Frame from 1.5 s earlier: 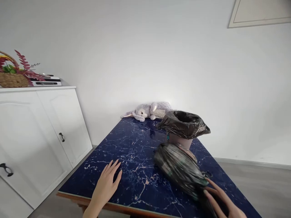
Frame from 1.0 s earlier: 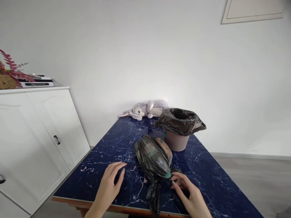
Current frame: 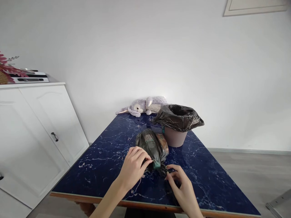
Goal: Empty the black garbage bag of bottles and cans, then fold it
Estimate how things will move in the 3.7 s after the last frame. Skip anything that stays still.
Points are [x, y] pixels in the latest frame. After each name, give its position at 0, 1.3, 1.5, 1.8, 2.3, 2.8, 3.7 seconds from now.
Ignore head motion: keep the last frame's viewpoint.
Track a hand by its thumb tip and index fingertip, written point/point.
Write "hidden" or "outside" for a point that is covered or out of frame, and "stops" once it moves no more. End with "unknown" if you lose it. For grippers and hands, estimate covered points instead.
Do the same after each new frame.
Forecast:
black garbage bag: [153, 151] [157, 165] [158, 171] [154, 163] [146, 167] [150, 161] [147, 160]
left hand: [151, 159]/[150, 162] [147, 150]/[149, 139] [149, 152]/[153, 145] [142, 151]/[143, 154] [141, 156]/[143, 155] [148, 169]/[153, 164] [127, 155]/[127, 149]
right hand: [169, 173]/[168, 167] [162, 147]/[157, 148] [161, 151]/[155, 152] [168, 158]/[162, 159] [169, 163]/[165, 161] [161, 179]/[162, 176] [175, 178]/[177, 183]

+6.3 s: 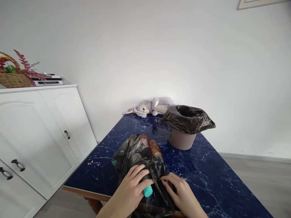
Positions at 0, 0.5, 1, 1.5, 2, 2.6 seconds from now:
black garbage bag: [141, 163] [142, 171] [142, 170] [143, 170] [142, 164] [146, 162]
clear plastic bottle with teal cap: [142, 172] [72, 164] [91, 154] [93, 151] stops
left hand: [142, 187]/[154, 184] [53, 155]/[56, 156] [91, 140]/[88, 137] [99, 149]/[79, 142] [142, 192]/[154, 180] [160, 165]/[163, 150]

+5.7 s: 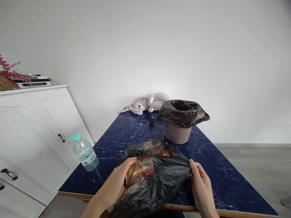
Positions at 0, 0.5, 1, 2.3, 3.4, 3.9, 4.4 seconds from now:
orange soda can: [139, 170] [109, 148] [105, 149] [99, 149] stops
left hand: [140, 180]/[141, 161] [110, 150]/[109, 144] [109, 150]/[110, 143] [152, 174]/[157, 158] [154, 167]/[149, 141] [143, 154]/[146, 152] [128, 151]/[125, 149]

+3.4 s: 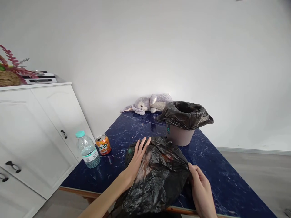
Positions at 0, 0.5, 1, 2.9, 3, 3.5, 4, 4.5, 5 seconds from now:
orange soda can: hidden hidden hidden [153, 163] [148, 165] [118, 141] [114, 140] stops
left hand: [155, 167]/[151, 141] [145, 153]/[148, 152] [130, 150]/[127, 148] [155, 172]/[154, 156] [145, 172]/[146, 156] [116, 145]/[119, 135] [114, 144]/[117, 134] [137, 186]/[142, 193] [151, 164]/[162, 148]

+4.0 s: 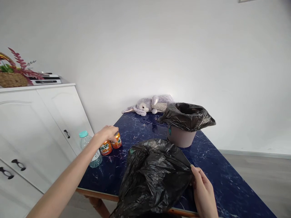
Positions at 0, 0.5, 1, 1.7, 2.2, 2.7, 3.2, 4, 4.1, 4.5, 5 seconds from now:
black garbage bag: [154, 176] [156, 175] [159, 177] [150, 171] [173, 176] [183, 180] [181, 179] [181, 179] [181, 179] [177, 180] [155, 180]
clear plastic bottle with teal cap: hidden hidden hidden hidden [147, 183] [129, 136] [127, 129] [125, 126] stops
left hand: [115, 144]/[118, 134] [138, 186]/[143, 193] [152, 165]/[163, 149] [138, 155]/[144, 143] [132, 193]/[123, 180] [123, 123]/[109, 130] [131, 116]/[120, 119] [141, 125]/[137, 122] [149, 137]/[144, 129] [139, 144]/[143, 143] [117, 149]/[119, 149]
right hand: [193, 166]/[191, 177] [192, 167]/[191, 177] [192, 167]/[190, 177] [193, 166]/[191, 177] [211, 166]/[211, 172] [217, 168]/[217, 176] [217, 168]/[215, 175] [216, 167]/[214, 175] [216, 168]/[214, 175] [216, 168]/[215, 177] [200, 187]/[202, 190]

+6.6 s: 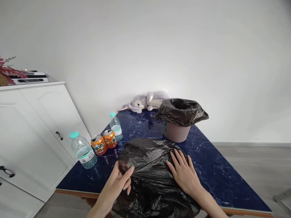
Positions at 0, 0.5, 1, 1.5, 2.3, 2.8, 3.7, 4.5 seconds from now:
black garbage bag: [152, 177] [153, 177] [155, 179] [156, 177] [157, 166] [159, 164] [157, 163] [156, 165]
left hand: [135, 166]/[130, 165] [130, 186]/[128, 185] unknown
right hand: [168, 165]/[170, 153] [172, 172]/[173, 157] [172, 170]/[174, 156] [178, 194]/[175, 167] [195, 169]/[187, 166] [185, 161]/[183, 165] [165, 163]/[167, 150] [172, 165]/[171, 152]

